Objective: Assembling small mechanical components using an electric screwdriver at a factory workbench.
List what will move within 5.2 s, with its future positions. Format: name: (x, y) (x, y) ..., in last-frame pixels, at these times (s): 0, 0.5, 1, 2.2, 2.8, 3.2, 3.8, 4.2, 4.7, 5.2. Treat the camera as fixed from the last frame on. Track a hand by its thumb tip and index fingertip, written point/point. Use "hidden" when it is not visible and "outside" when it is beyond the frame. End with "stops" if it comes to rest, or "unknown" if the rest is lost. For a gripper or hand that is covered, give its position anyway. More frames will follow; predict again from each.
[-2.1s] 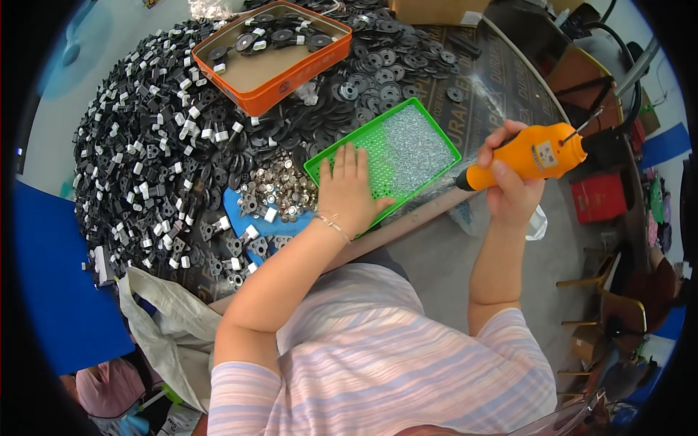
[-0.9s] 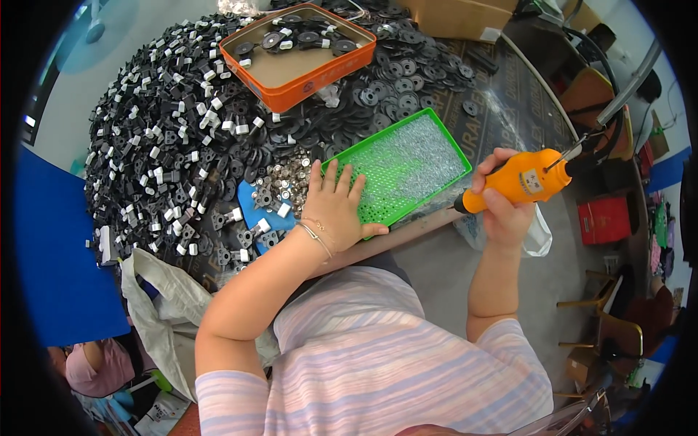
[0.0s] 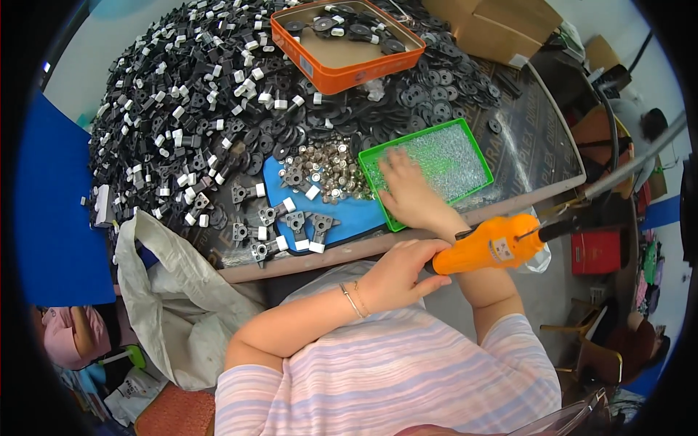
orange electric screwdriver: (489, 244) (496, 241) (500, 252) (497, 256) (499, 250) (501, 252) (495, 255) (495, 256) (499, 254) (500, 252)
left hand: (446, 286)/(447, 247) (446, 286)/(449, 248) (451, 294)/(453, 258) stops
right hand: (382, 192)/(386, 156) (417, 185)/(428, 150) (388, 216)/(377, 176) (372, 219)/(376, 165) (368, 221)/(372, 168) (366, 229)/(372, 173) (381, 216)/(391, 165) (394, 233)/(400, 178) (402, 225)/(413, 174) (407, 227)/(409, 178)

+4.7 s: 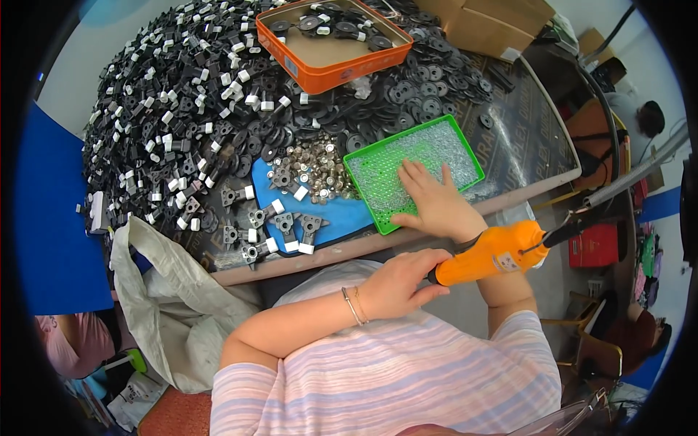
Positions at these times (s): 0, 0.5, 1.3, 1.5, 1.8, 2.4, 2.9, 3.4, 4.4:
orange electric screwdriver: (492, 252) (492, 250) (500, 223) (507, 222) (497, 238) (494, 247) (498, 246) (497, 246) (501, 221)
left hand: (445, 297)/(445, 258) (446, 296)/(444, 259) (446, 283)/(449, 233) (447, 287)/(452, 238) (450, 286)/(453, 252) (447, 286)/(451, 256) (448, 287)/(453, 253) (448, 288)/(453, 253) (444, 280)/(445, 246)
right hand: (393, 223)/(403, 171) (398, 225)/(399, 175) (455, 223)/(438, 179) (442, 161)/(439, 163) (394, 198)/(398, 205) (391, 205)/(390, 211) (389, 166)/(382, 168) (385, 188)/(386, 192) (506, 236)/(451, 213)

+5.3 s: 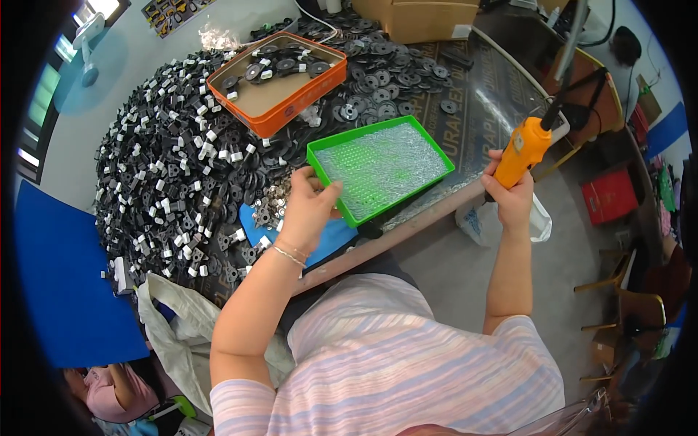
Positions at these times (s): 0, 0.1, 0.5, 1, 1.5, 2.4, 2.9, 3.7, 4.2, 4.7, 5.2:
orange electric screwdriver: (520, 154) (523, 155) (520, 152) (510, 155) (496, 168) (427, 168) (450, 154) (447, 136) (420, 151) stops
handful of small metal caps: hidden hidden hidden hidden hidden hidden hidden (306, 243) (294, 279) (296, 285) (290, 286)
left hand: (335, 180)/(316, 169) (328, 173)/(310, 162) (334, 183)/(318, 173) (344, 182)/(326, 172) (346, 211)/(331, 195) (309, 232)/(309, 220) (340, 222)/(339, 212) (304, 241)/(305, 241) (294, 282)/(295, 284) (291, 288)/(291, 287) (286, 290)/(285, 288)
right hand: (483, 178)/(492, 153) (482, 177)/(493, 153) (483, 178)/(490, 152) (470, 182)/(478, 153) (461, 194)/(475, 141) (416, 189)/(421, 144) (438, 177)/(447, 131) (434, 168)/(461, 128) (305, 289)/(289, 275) (308, 260)/(302, 247) (311, 259)/(303, 249)

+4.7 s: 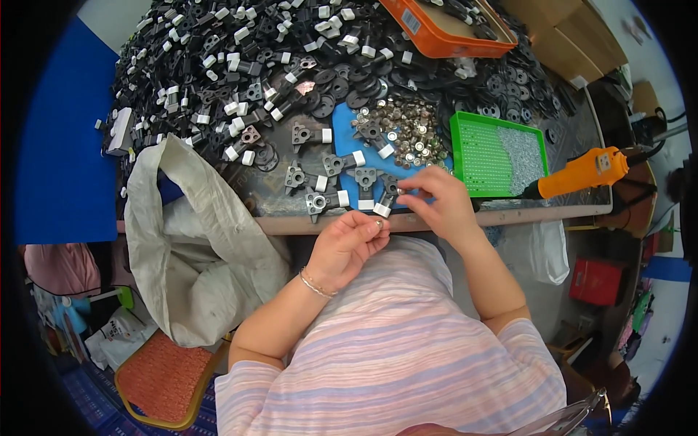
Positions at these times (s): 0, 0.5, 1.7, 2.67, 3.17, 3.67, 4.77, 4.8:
handful of small metal caps: (378, 225) (370, 223) (359, 216) (353, 217) (349, 221) (347, 222) (337, 224) (336, 224)
left hand: (371, 226)/(371, 224) (362, 224)/(362, 222) (352, 220)/(350, 218) (345, 219)/(345, 219) (341, 223)/(340, 222) (339, 226)/(338, 225) (330, 230)/(327, 227) (330, 230)/(327, 227)
right hand: (403, 202)/(403, 185) (400, 202)/(397, 187) (377, 194)/(371, 180) (353, 181)/(348, 167) (348, 175)/(343, 163) (345, 160)/(336, 143) (315, 130)/(315, 109) (314, 131)/(314, 109)

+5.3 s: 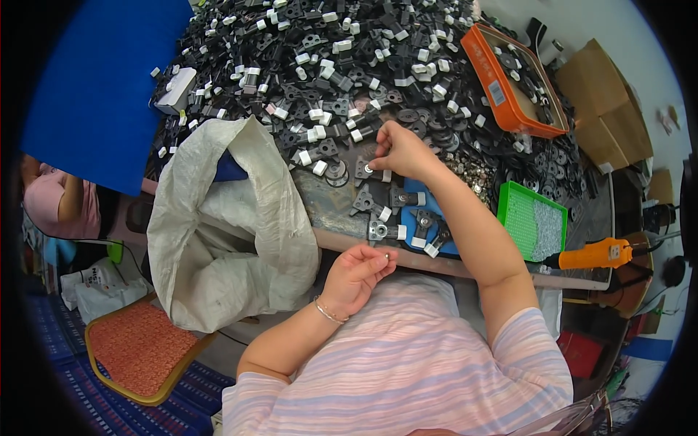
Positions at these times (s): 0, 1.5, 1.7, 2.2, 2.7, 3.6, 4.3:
handful of small metal caps: (387, 257) (383, 259) (378, 253) (364, 224) hidden hidden hidden
left hand: (380, 260)/(378, 256) (376, 261)/(375, 259) (372, 255)/(371, 252) (355, 227)/(359, 223) (328, 217)/(331, 216) (312, 216)/(314, 214) unknown
right hand: (373, 166)/(382, 143) (374, 168)/(375, 159) (388, 165)/(389, 156) (374, 214)/(375, 204) (378, 195)/(381, 183) (462, 171)/(464, 160) (442, 183)/(449, 172)

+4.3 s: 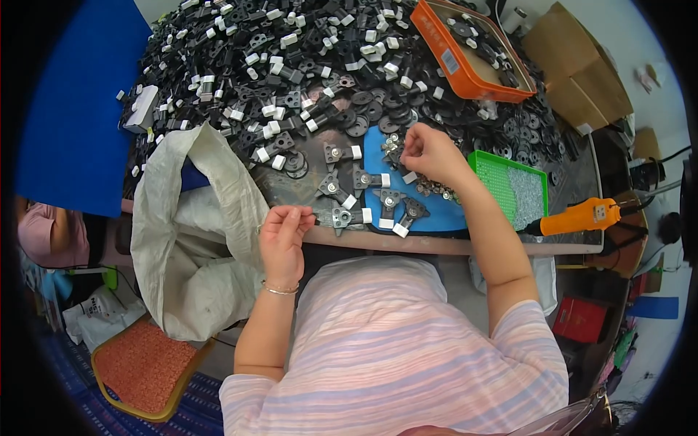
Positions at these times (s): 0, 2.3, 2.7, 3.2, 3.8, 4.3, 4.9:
right hand: (407, 161)/(412, 149) (422, 164)/(422, 156) (422, 159)/(422, 155) (423, 162)/(422, 154) (423, 164)/(420, 156) (353, 213)/(356, 200) (349, 215)/(351, 206)

